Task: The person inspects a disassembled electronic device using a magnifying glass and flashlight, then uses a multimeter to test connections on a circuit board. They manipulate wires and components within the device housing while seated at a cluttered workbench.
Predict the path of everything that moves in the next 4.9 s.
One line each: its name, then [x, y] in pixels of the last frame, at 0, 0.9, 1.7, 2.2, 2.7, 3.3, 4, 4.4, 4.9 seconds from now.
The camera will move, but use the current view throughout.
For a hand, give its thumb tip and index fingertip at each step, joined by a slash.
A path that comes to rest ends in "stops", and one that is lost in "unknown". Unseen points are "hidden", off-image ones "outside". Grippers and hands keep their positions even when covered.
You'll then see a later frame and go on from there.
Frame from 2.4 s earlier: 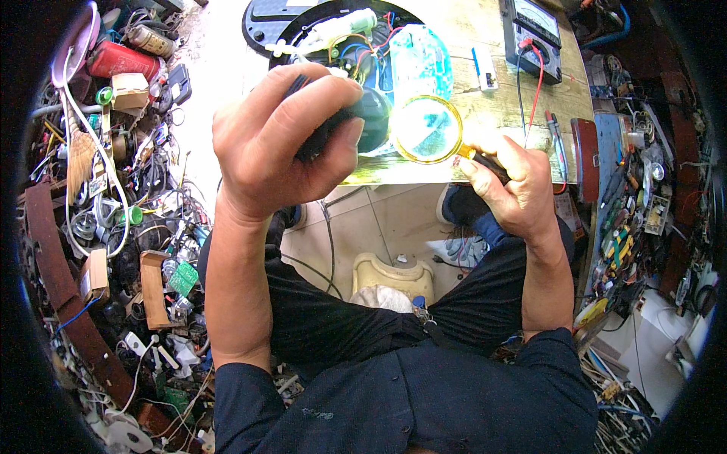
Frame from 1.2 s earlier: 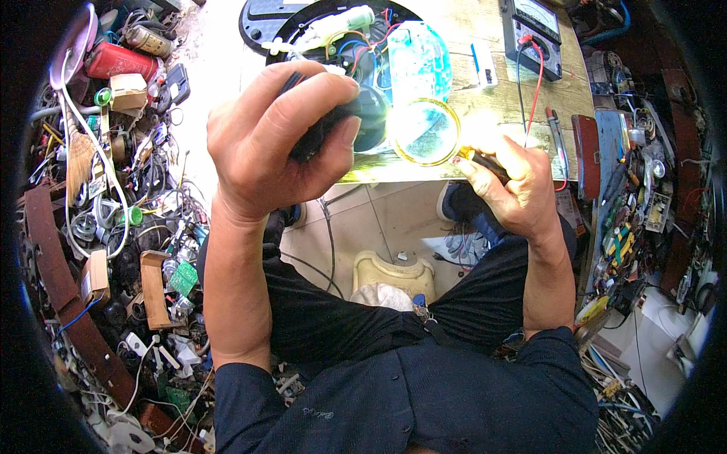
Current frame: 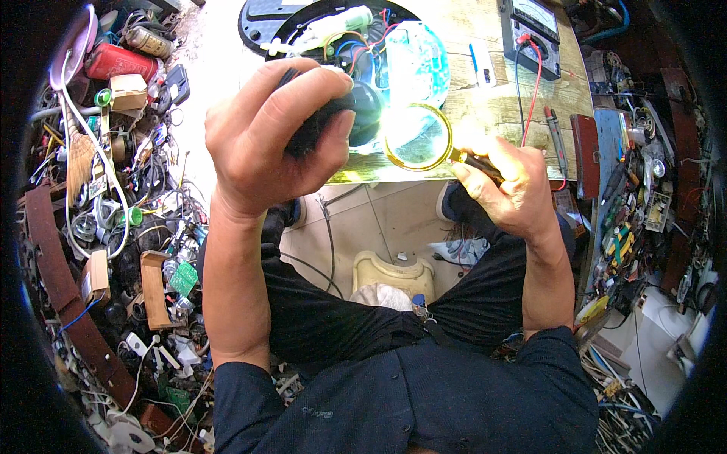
black headlamp flashlight: [340, 113] [338, 111] [339, 111] [341, 110] [342, 112] [351, 145] [345, 206] [357, 190] [372, 185]
yellow-rimmed magnifying glass: [419, 136] [416, 134] [418, 136] [418, 137] [420, 136] [461, 93] [467, 84] [465, 86] [473, 92]
left hand: [337, 103]/[342, 75] [337, 98]/[338, 71] [338, 100]/[340, 72] [340, 101]/[342, 73] [342, 102]/[344, 75] [349, 127]/[352, 109] [361, 197]/[335, 191] [370, 183]/[357, 176] [377, 179]/[366, 171]
right hand: [460, 169]/[463, 146] [458, 167]/[460, 144] [458, 170]/[462, 146] [458, 169]/[462, 146] [460, 167]/[463, 145] [495, 138]/[492, 124] [489, 135]/[481, 123] [489, 138]/[483, 124] [494, 142]/[490, 128]

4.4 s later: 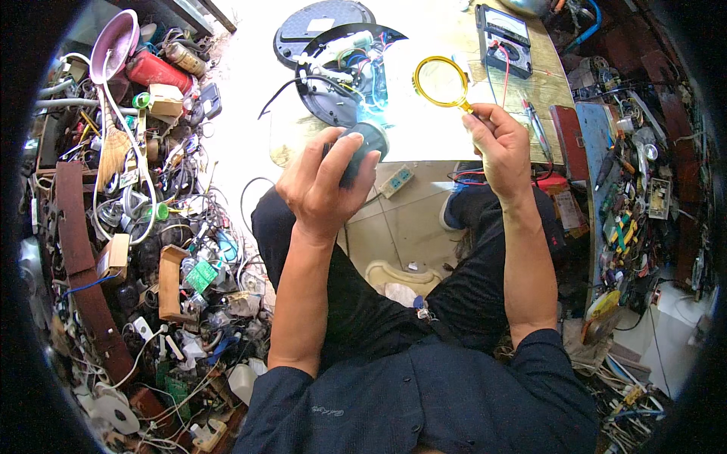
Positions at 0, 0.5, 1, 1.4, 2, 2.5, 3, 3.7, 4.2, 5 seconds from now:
yellow-rimmed magnifying glass: [442, 82] [450, 85] [438, 94] [419, 118] [413, 122] [409, 126] [411, 125] [410, 125] [412, 125] [417, 125]
right hand: [465, 118]/[461, 111] [470, 122]/[468, 114] [462, 128]/[459, 122] [450, 147]/[448, 140] [444, 152]/[443, 142] [442, 154]/[442, 144] [442, 152]/[442, 142] [442, 154]/[441, 142] [443, 154]/[441, 141] [449, 152]/[448, 141]

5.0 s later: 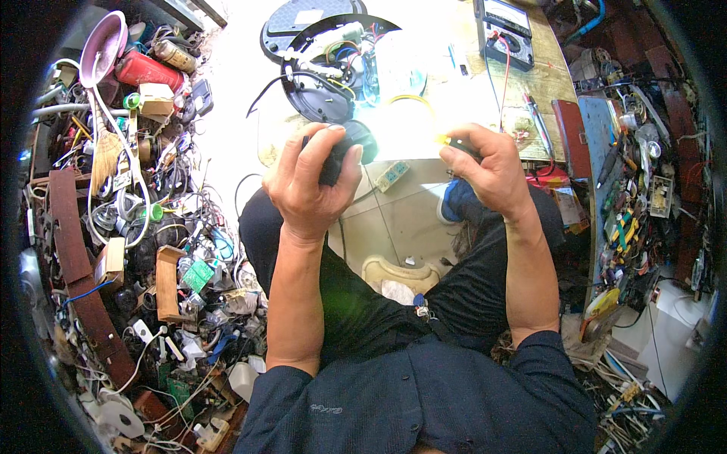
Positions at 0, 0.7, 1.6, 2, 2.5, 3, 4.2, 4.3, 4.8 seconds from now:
black headlamp flashlight: [345, 148] [260, 160] [271, 160] [286, 155] [305, 158] [305, 163] [311, 162] [307, 165] [320, 163]
yellow-rimmed magnifying glass: [410, 124] [530, 97] [506, 102] stops
red multimeter probe: [536, 120] hidden [534, 110] [528, 103] [553, 46] [496, 34] [498, 36] [510, 24] [550, 31]
black multimeter probe: [542, 123] hidden [539, 111] [533, 105] [550, 48] [497, 36] [498, 39] [510, 28] [551, 39]
left hand: [351, 143]/[335, 128] [259, 153]/[237, 136] [278, 173]/[251, 140] [293, 173]/[267, 136] [308, 178]/[282, 138] [312, 181]/[285, 137] [316, 180]/[291, 137] [312, 183]/[287, 140] [325, 187]/[303, 138]
right hand: [446, 151]/[444, 139] [534, 124]/[532, 122] [520, 113]/[531, 116] [530, 122]/[531, 111] [536, 59]/[547, 54] [507, 47]/[500, 37] [506, 49]/[499, 36] [511, 38]/[508, 28] [533, 41]/[533, 49]

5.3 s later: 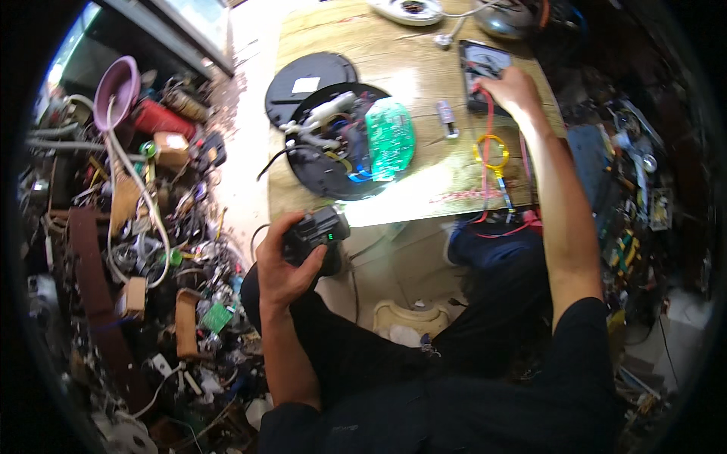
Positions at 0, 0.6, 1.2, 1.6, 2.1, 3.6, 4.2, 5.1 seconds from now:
black headlamp flashlight: [316, 232] [284, 212] [296, 197] [283, 209] stops
red multimeter probe: [491, 74] [502, 68] [447, 264] [384, 243] [386, 215] [385, 243] [383, 248] [392, 254]
black multimeter probe: [491, 77] [505, 72] [464, 270] [404, 249] [429, 220] [422, 225] [429, 243] [438, 248]
left hand: [322, 249]/[300, 212] [286, 218]/[268, 191] [295, 200]/[289, 173] [293, 214]/[269, 192] [396, 200]/[399, 194] [406, 196]/[398, 227] [407, 206]/[396, 237] [426, 219]/[405, 240]
right hand: [479, 82]/[499, 88] [493, 76]/[507, 83] [452, 272]/[440, 271] [391, 262]/[379, 254] [421, 230]/[422, 211] [426, 233]/[420, 216] [475, 164]/[476, 153] [504, 83]/[513, 87]

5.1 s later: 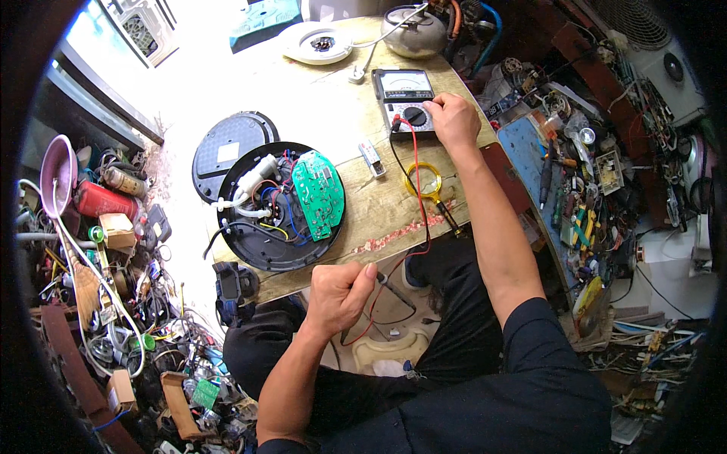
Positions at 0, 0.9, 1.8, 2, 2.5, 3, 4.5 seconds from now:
red multimeter probe: [350, 306] [328, 316] [362, 324] [378, 335] [379, 284] [406, 311] [378, 276]
black multimeter probe: [393, 289] [355, 273] [341, 298] [354, 297] [366, 286] [327, 293] [320, 295]
left hand: [374, 266]/[359, 290] [335, 254]/[345, 285] [320, 267]/[344, 278] [328, 282]/[349, 273] [363, 306]/[378, 277] [339, 287]/[328, 284] [326, 273]/[323, 263]
right hand: [426, 104]/[435, 106] [380, 283]/[352, 283] [362, 319]/[331, 311] [369, 314]/[344, 310] [366, 288]/[353, 274] [385, 326]/[372, 285] [366, 272]/[359, 261]

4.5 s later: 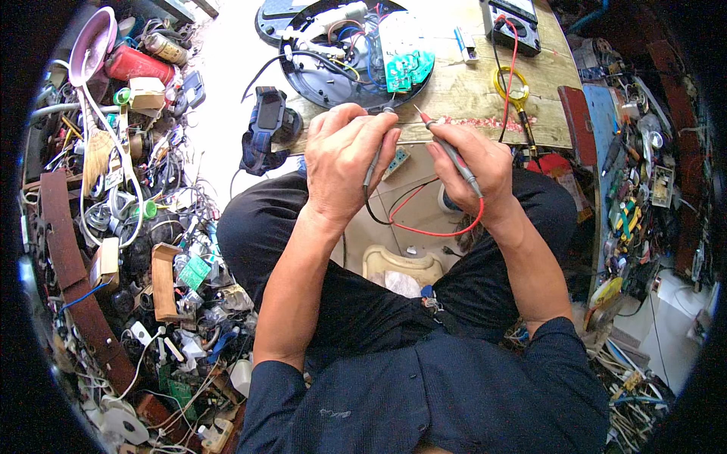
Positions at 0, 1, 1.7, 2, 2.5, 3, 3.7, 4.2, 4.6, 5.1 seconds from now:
red multimeter probe: [451, 153] [409, 355] [423, 150] [422, 147] [421, 142] [420, 139] [418, 138] [425, 145] [422, 140] [422, 130]
right hand: [436, 146]/[437, 126] [446, 355]/[418, 364] [416, 139]/[414, 124] [413, 134]/[412, 117] [414, 133]/[413, 117] [411, 130]/[412, 116] [406, 125]/[419, 126] [413, 137]/[415, 122] [409, 131]/[413, 119] [404, 118]/[413, 115]

